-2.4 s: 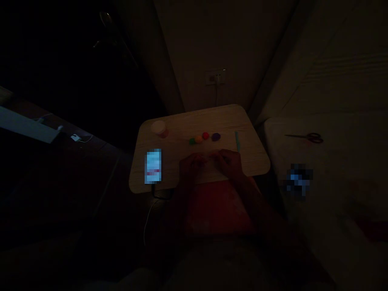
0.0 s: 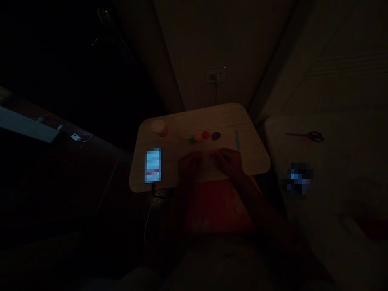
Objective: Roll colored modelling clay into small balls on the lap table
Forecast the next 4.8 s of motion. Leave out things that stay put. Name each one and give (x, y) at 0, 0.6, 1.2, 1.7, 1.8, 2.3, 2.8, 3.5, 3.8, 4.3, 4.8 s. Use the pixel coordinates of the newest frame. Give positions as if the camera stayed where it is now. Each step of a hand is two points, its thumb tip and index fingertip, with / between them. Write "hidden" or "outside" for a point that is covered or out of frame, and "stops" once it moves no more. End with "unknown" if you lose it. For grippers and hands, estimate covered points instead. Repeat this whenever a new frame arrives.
left hand: (198, 154)/(203, 155) (204, 159)/(203, 163) (199, 154)/(204, 152) (202, 157)/(203, 162) (200, 156)/(204, 158) (205, 159)/(206, 159) (201, 157)/(204, 158) (204, 158)/(203, 162) (200, 155)/(205, 153) (201, 156)/(205, 161) (205, 159)/(205, 160)

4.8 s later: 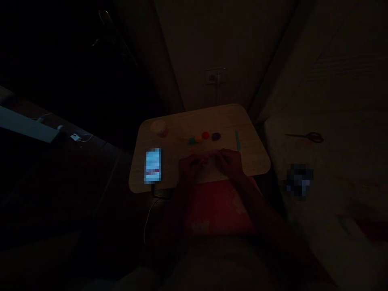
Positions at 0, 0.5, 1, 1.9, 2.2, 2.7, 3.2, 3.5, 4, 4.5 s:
left hand: (205, 159)/(205, 161) (203, 158)/(206, 158) (204, 159)/(207, 160) (201, 156)/(204, 156) (202, 155)/(199, 156) (204, 158)/(205, 159) (206, 159)/(204, 163) (201, 156)/(204, 158) (200, 155)/(202, 154) (202, 158)/(202, 162)

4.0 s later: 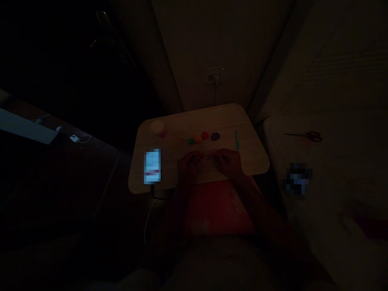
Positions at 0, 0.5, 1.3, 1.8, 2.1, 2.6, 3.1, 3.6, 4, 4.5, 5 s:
left hand: (199, 155)/(202, 154) (201, 158)/(201, 163) (204, 159)/(203, 162) (202, 158)/(204, 159) (199, 156)/(203, 157) (204, 159)/(203, 160) (200, 157)/(204, 155) (199, 154)/(203, 153) (203, 158)/(203, 160) (200, 156)/(203, 157) (203, 158)/(205, 160)

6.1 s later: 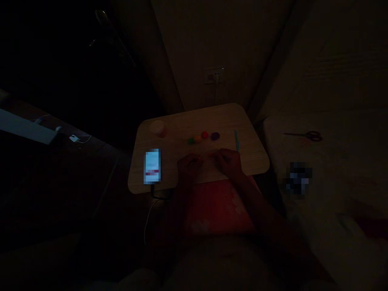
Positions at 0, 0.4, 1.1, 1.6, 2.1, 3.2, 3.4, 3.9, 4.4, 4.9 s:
pinkish-red piece of modelling clay: (206, 158) (207, 154) (207, 153) (207, 152) (206, 154) (206, 158) (205, 158) (205, 149) (207, 149) (202, 155)
left hand: (202, 158)/(202, 162) (200, 156)/(203, 154) (199, 155)/(203, 153) (199, 156)/(203, 158) (202, 157)/(204, 158) (207, 158)/(204, 159) (207, 159)/(204, 160) (201, 155)/(197, 152) (194, 156)/(195, 153) (199, 155)/(198, 153)
right hand: (215, 153)/(212, 159) (214, 153)/(212, 160) (215, 153)/(212, 160) (217, 151)/(213, 150) (210, 155)/(208, 154) (209, 158)/(206, 158) (208, 159)/(205, 159) (213, 150)/(209, 150) (211, 149)/(208, 148) (204, 157)/(203, 151)

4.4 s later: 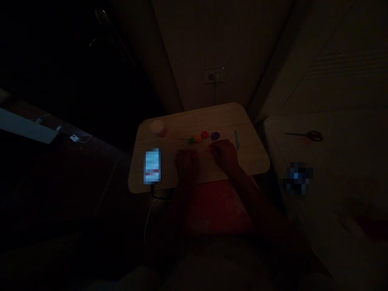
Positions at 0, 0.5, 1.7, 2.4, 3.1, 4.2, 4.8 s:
pinkish-red piece of modelling clay: (207, 149) (203, 154) (203, 156) (205, 155) (209, 149) (208, 149) (208, 152)
left hand: (194, 156)/(195, 153) (199, 154)/(198, 152) (203, 157)/(206, 160) (204, 158)/(205, 164) (188, 152)/(192, 149) (189, 157)/(190, 149) (201, 160)/(203, 153)
right hand: (211, 149)/(209, 148) (204, 157)/(203, 151) (208, 157)/(202, 157) (206, 159)/(204, 160) (213, 151)/(208, 150) (214, 151)/(207, 150) (210, 154)/(211, 156)

